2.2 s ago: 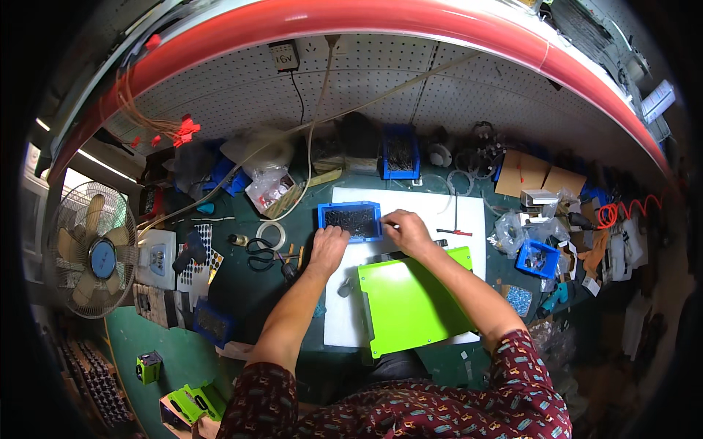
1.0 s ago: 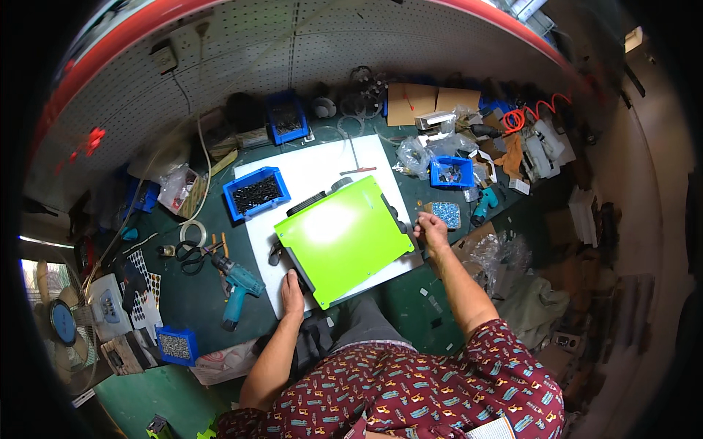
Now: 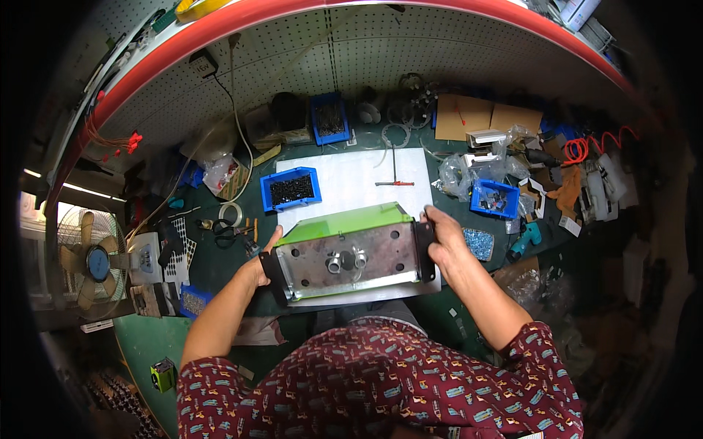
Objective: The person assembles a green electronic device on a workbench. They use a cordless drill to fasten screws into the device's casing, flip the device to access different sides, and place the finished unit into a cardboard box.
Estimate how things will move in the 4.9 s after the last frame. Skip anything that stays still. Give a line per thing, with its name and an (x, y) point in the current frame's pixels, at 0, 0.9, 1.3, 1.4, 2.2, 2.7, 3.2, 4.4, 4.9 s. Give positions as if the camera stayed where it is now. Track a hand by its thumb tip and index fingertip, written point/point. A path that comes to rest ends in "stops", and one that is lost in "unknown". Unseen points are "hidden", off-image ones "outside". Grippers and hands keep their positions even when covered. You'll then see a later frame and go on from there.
green electronic device with metal end panel: (347, 256) (338, 224) (338, 224) (338, 224) (338, 224) (341, 249) (341, 231) (342, 212) (342, 212)
teal cordless drill: (261, 264) (261, 264) (261, 266) (258, 271) (270, 256) (275, 256) (271, 219) (268, 198) (254, 223)
left hand: (283, 227)/(298, 252) (257, 286)/(251, 264) (261, 286)/(250, 270) (257, 290)/(245, 277) (278, 262)/(269, 252) (278, 261)/(269, 251) (272, 228)/(261, 213) (272, 208)/(259, 193) (263, 229)/(255, 217)
right hand: (430, 208)/(426, 208) (440, 171)/(439, 170) (427, 154)/(430, 152) (428, 154)/(432, 151) (397, 161)/(386, 156) (331, 229)/(335, 219) (336, 243)/(343, 206) (357, 214)/(352, 217) (344, 221)/(339, 221)

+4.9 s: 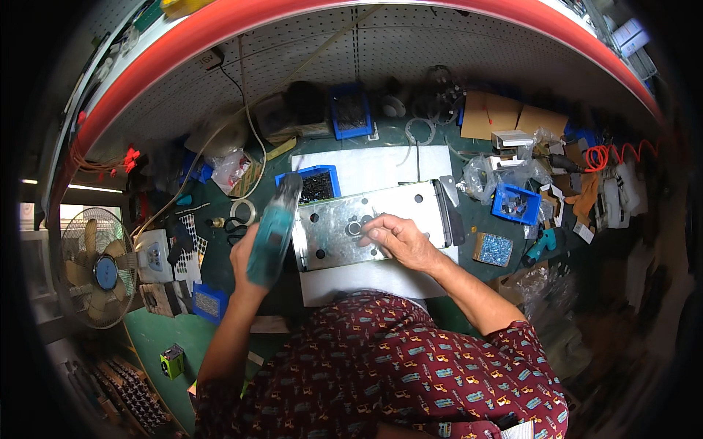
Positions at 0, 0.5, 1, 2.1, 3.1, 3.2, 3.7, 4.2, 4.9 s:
teal cordless drill: (274, 234) (294, 289) (296, 287) (292, 282) (295, 280) (295, 275) (332, 230) (339, 228) (327, 226)
left hand: (284, 242)/(275, 229) (309, 309)/(302, 300) (311, 307)/(307, 293) (307, 302)/(302, 289) (307, 298)/(301, 284) (305, 295)/(300, 280) (319, 263)/(314, 244) (330, 261)/(324, 242) (325, 259)/(314, 241)

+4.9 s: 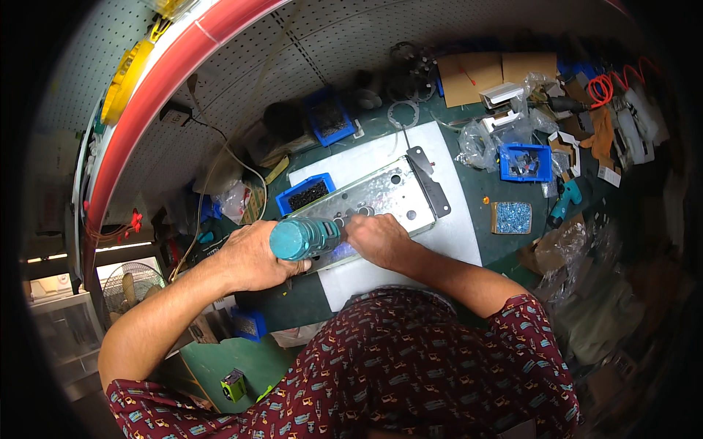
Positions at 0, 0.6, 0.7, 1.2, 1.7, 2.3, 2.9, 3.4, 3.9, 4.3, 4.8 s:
teal cordless drill: (304, 238) (301, 239) (302, 241) (300, 242) (274, 216) (279, 212) (288, 217) (294, 210) (314, 198) (314, 198) (320, 200)
left hand: (307, 269)/(298, 254) (307, 268)/(298, 253) (307, 269)/(299, 254) (305, 268)/(296, 253) (295, 237)/(291, 241) (300, 230)/(297, 232) (305, 241)/(307, 225) (310, 236)/(313, 215) (318, 227)/(318, 210) (319, 227)/(318, 212) (325, 230)/(321, 215)
right hand: (354, 236)/(358, 236) (361, 235)/(355, 236) (366, 225)/(354, 221) (374, 186)/(369, 182) (375, 191)/(365, 185) (372, 194)/(362, 188) (378, 203)/(361, 199) stops

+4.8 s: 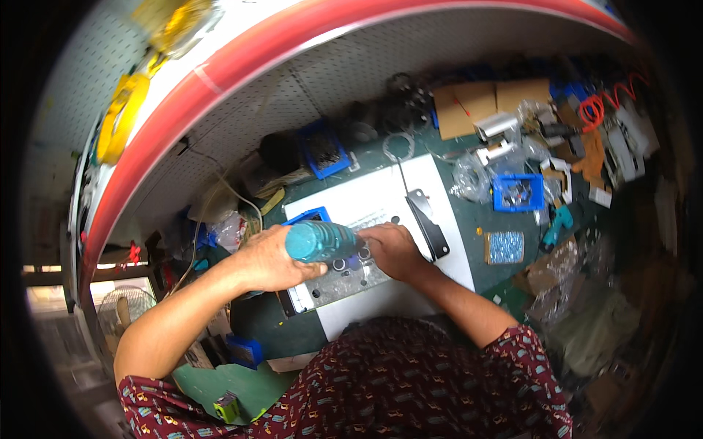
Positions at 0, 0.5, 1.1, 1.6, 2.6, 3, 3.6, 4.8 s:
teal cordless drill: (321, 243) (283, 292) (292, 298) (291, 304) (266, 292) (265, 291) (266, 292) (256, 305)
left hand: (326, 273)/(321, 256) (303, 299)/(279, 290) (313, 299)/(299, 292) (313, 303)/(302, 298) (290, 289)/(282, 287) (289, 288)/(280, 283) (290, 288)/(277, 282) (277, 301)/(269, 296)
right hand: (375, 239)/(360, 236) (380, 244)/(370, 238) (331, 231)/(328, 229) (324, 232)/(324, 233) (383, 241)/(376, 236) (368, 257)/(370, 222) (375, 260)/(371, 229) (383, 266)/(378, 259)

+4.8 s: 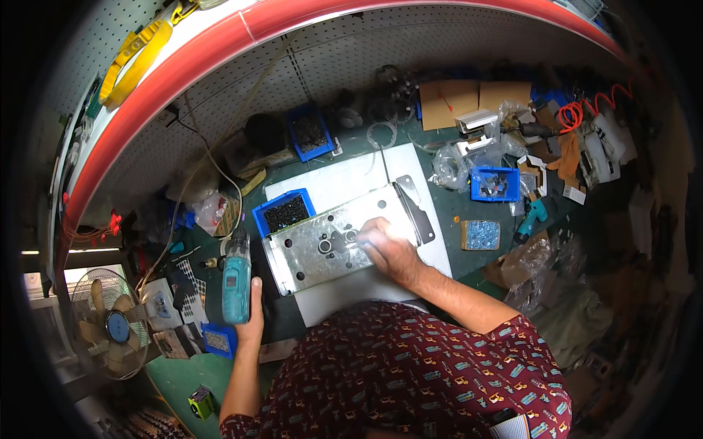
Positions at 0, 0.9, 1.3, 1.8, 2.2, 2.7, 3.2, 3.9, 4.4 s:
teal cordless drill: (236, 283) (284, 288) (286, 284) (289, 280) (290, 270) (303, 250) (311, 246) stops
left hand: (259, 279)/(250, 274) (305, 306)/(303, 290) (307, 304)/(303, 282) (309, 300)/(304, 280) (308, 292)/(304, 270) (316, 277)/(308, 258) (319, 275)/(310, 257) stops
right hand: (368, 244)/(363, 236) (366, 245)/(359, 218) (365, 249)/(355, 224) (362, 244)/(355, 219) stops

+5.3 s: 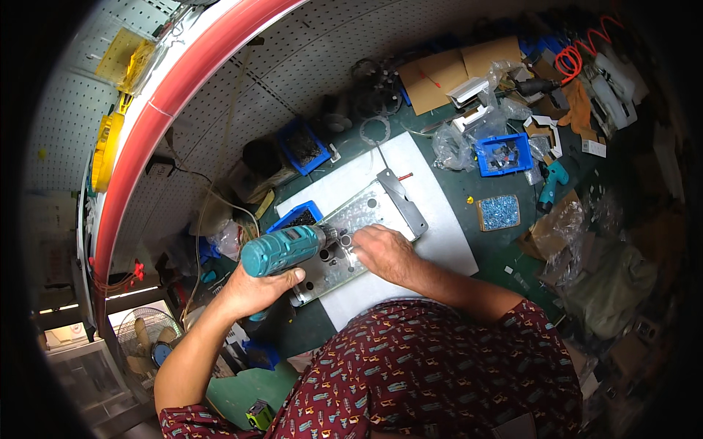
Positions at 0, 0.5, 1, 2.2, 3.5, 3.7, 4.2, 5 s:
green electronic device with metal end panel: (338, 240) (338, 240) (338, 240) (338, 240) (338, 240) (338, 240) (338, 240) (353, 238)
teal cordless drill: (283, 250) (294, 238) (283, 218) (270, 244) (275, 274) (290, 272) (285, 309) (333, 320)
left hand: (305, 277)/(303, 252) (303, 266)/(305, 245) (306, 253)/(305, 237) (285, 270)/(291, 245) (292, 299)/(290, 279) (294, 299)/(286, 283) (300, 331)/(293, 312) (313, 308)/(297, 295)
right hand: (359, 251)/(360, 244) (360, 248)/(358, 241) (359, 244)/(356, 238) (360, 241)/(355, 234) (359, 240)/(354, 233) (360, 241)/(355, 236) (361, 251)/(360, 237) (367, 243)/(373, 218)

